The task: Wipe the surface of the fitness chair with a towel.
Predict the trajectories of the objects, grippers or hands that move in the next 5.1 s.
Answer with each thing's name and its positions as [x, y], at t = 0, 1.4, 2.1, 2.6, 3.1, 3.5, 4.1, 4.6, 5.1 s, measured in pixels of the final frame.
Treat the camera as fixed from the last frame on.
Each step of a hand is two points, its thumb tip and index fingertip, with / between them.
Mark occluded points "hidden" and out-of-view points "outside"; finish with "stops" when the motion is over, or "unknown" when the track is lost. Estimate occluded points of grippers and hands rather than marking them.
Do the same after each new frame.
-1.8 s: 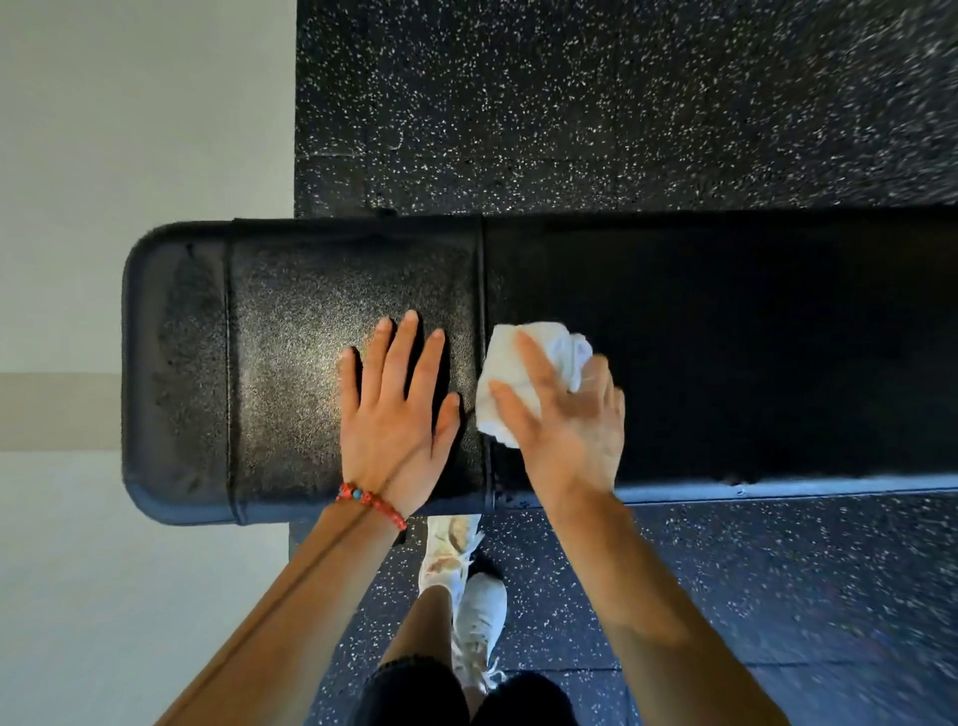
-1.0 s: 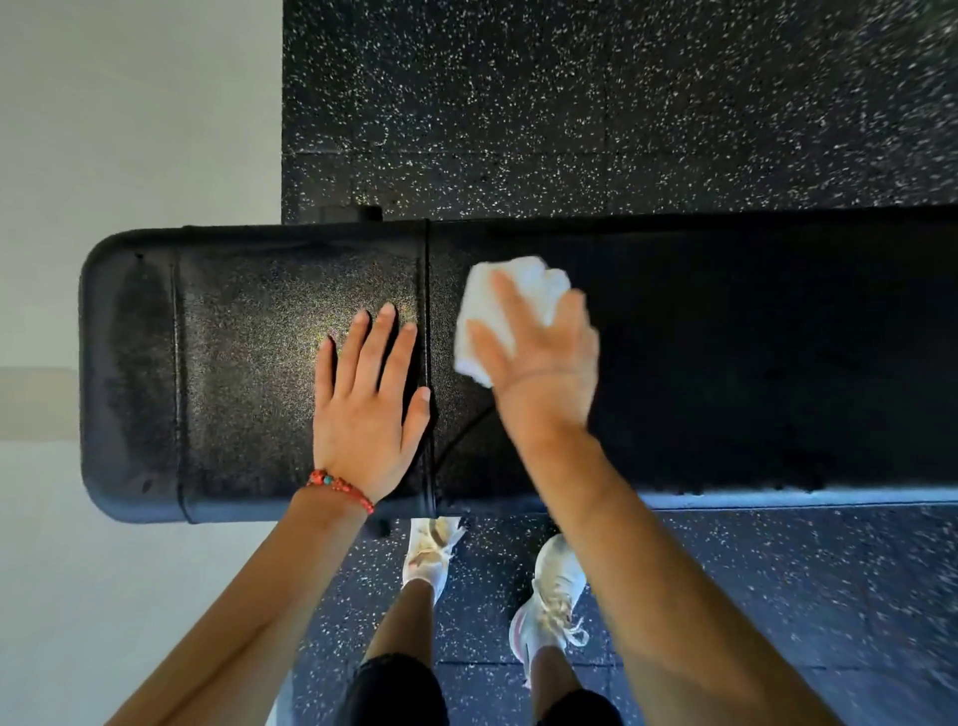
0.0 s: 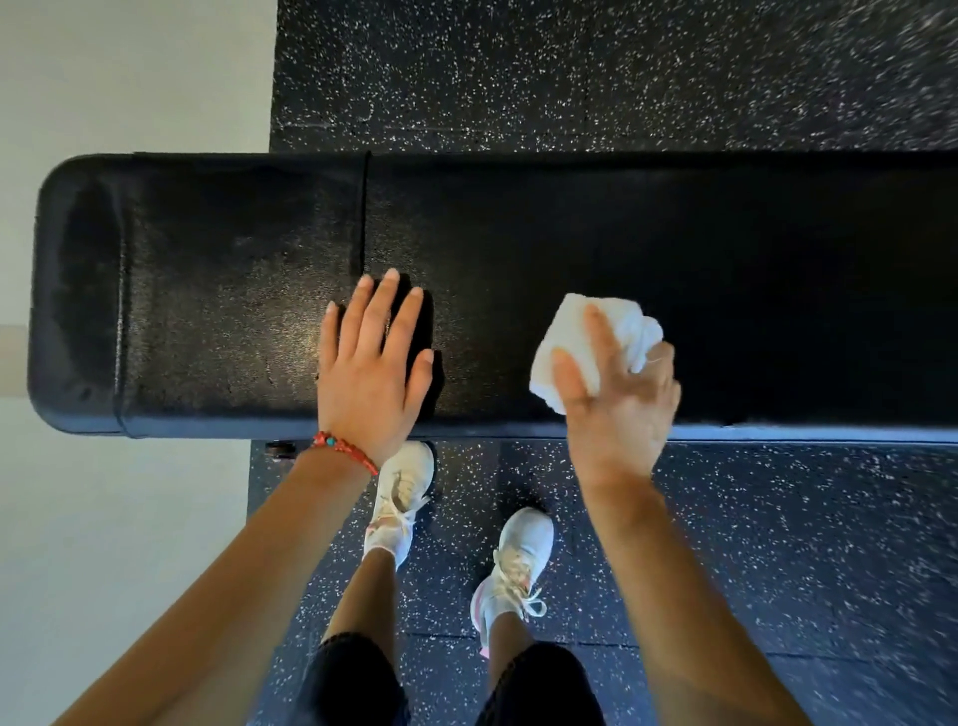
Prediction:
white folded towel: [591, 347] [598, 207] [482, 171] [709, 175] [715, 207] [781, 249] [740, 353] [639, 414] [840, 423]
left hand: [423, 343]/[411, 291] [475, 263]/[454, 208] [448, 267]/[422, 220] [582, 254]/[554, 209] [593, 263]/[565, 212] [515, 300]/[493, 258] [505, 339]/[489, 290] [532, 392]/[518, 341] [672, 386]/[656, 332]
right hand: [559, 350]/[589, 316] [567, 200]/[594, 168] [464, 172]/[475, 160] [689, 175]/[698, 157] [691, 209]/[701, 185] [744, 250]/[771, 221] [703, 350]/[729, 319] [618, 415]/[634, 370] [806, 419]/[841, 381]

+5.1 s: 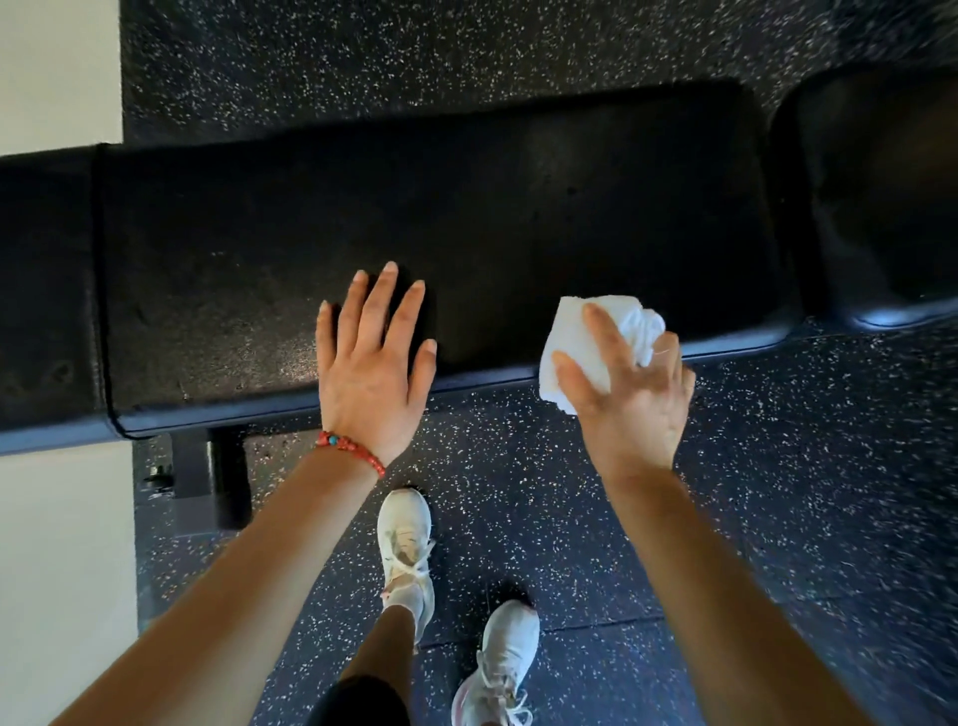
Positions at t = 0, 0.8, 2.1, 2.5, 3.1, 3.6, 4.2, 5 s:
white folded towel: [596, 349] [564, 268] [729, 120] [674, 267] [614, 316] [747, 307] [797, 249] [868, 159]
left hand: [425, 334]/[411, 285] [448, 260]/[435, 212] [540, 215]/[512, 173] [528, 262]/[503, 221] [539, 325]/[515, 280] [615, 306]/[592, 260] [703, 250]/[669, 208] [751, 214]/[721, 172]
right hand: [563, 349]/[593, 308] [532, 266]/[558, 232] [693, 124]/[712, 84] [647, 271]/[658, 236] [590, 322]/[602, 285] [718, 306]/[732, 273] [768, 247]/[780, 206] [841, 164]/[864, 132]

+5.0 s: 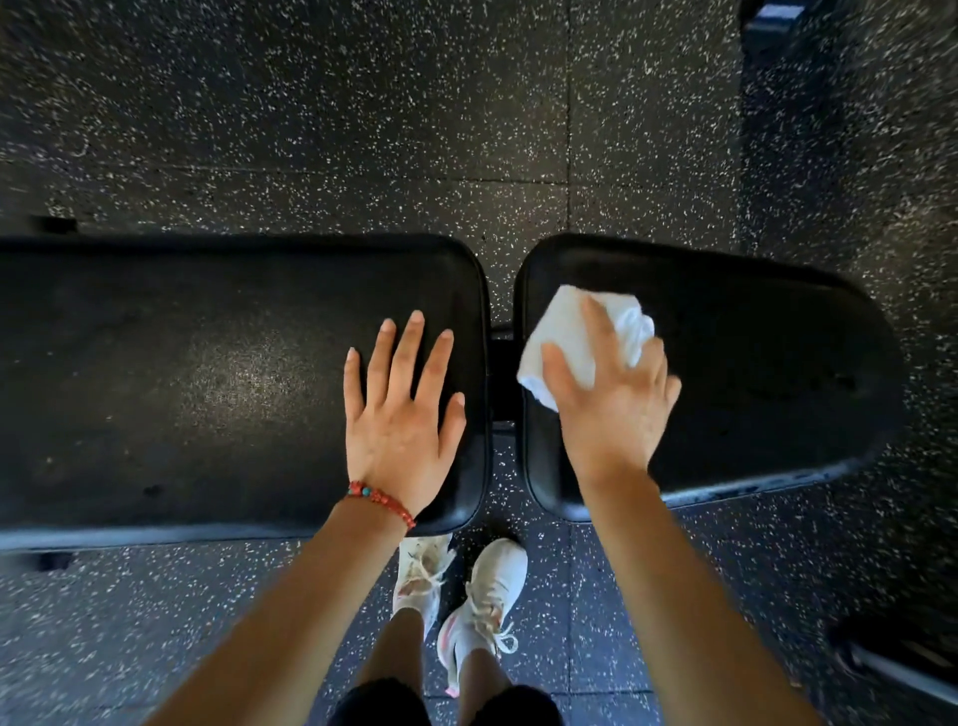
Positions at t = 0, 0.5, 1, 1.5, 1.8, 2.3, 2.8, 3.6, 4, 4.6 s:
white folded towel: [582, 341] [594, 274] [729, 288] [841, 311] [796, 313] [766, 370] [706, 427] [868, 419] [861, 419] [839, 409]
left hand: [450, 387]/[437, 332] [504, 338]/[493, 285] [563, 339]/[548, 285] [574, 344]/[556, 289] [572, 343]/[555, 288] [493, 380]/[479, 328] [503, 384]/[493, 331] [646, 405]/[641, 348] [663, 393]/[656, 338] [661, 398]/[650, 344]
right hand: [550, 345]/[589, 308] [562, 269]/[596, 238] [700, 277]/[731, 252] [824, 298]/[842, 271] [767, 306]/[790, 279] [734, 361]/[763, 336] [670, 416]/[706, 392] [846, 393]/[891, 377] [846, 398]/[865, 376] [817, 400]/[825, 381]

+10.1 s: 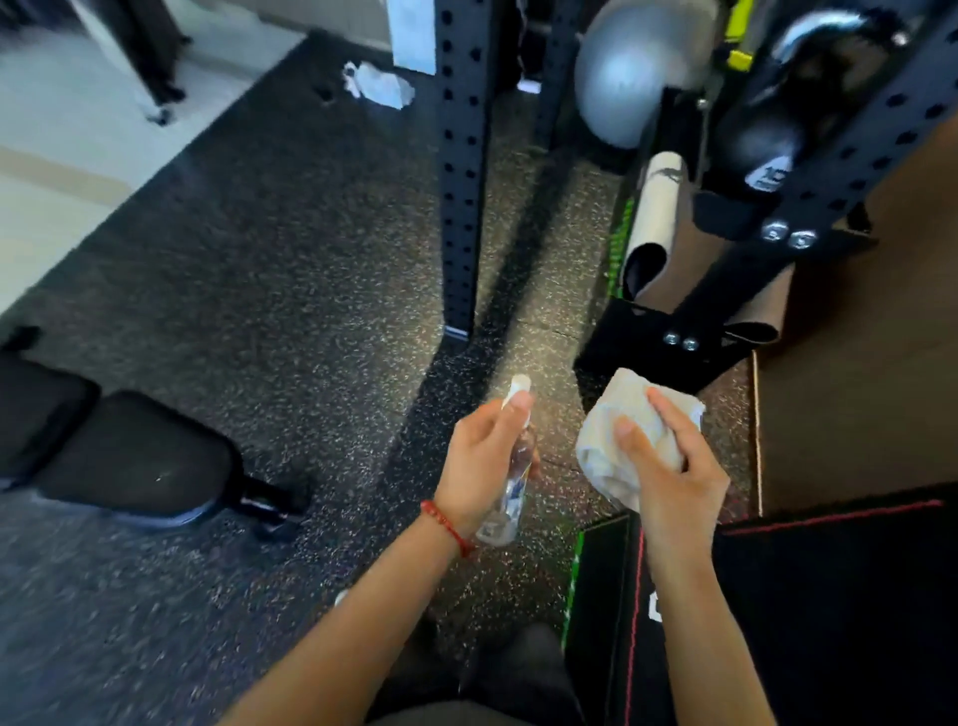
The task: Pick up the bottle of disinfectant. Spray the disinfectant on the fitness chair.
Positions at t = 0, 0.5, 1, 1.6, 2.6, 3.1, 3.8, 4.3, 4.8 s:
white folded towel: [635, 434] [216, 364] [82, 337] [82, 345] outside outside outside outside outside
clear disinfectant spray bottle: [510, 464] [144, 447] [44, 466] [85, 480] outside outside outside outside outside
left hand: [532, 392]/[532, 442] [93, 357]/[135, 405] outside/[22, 434] [15, 441]/[57, 450] outside outside outside outside outside
right hand: [623, 420]/[647, 389] [199, 359]/[211, 323] [67, 339]/[60, 310] [68, 350]/[64, 330] outside outside outside outside outside

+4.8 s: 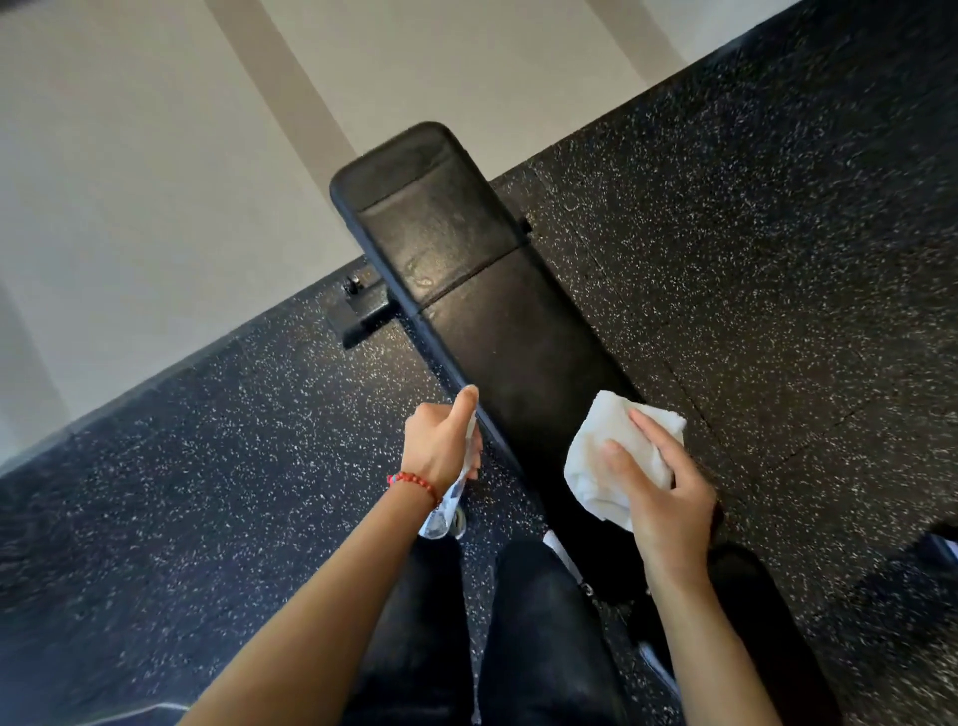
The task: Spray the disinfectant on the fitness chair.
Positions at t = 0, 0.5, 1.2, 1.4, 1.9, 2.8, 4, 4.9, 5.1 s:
white folded towel: [621, 455] [495, 314] [325, 83] [207, 83] outside outside outside outside outside
clear disinfectant spray bottle: [457, 476] [363, 354] [208, 178] [112, 191] outside outside outside outside outside
left hand: [472, 383]/[476, 452] [367, 260]/[388, 331] [186, 87]/[227, 159] [47, 88]/[143, 174] outside outside outside outside outside
right hand: [605, 439]/[626, 410] [480, 303]/[498, 269] [307, 79]/[313, 40] [191, 89]/[183, 42] outside outside outside outside outside

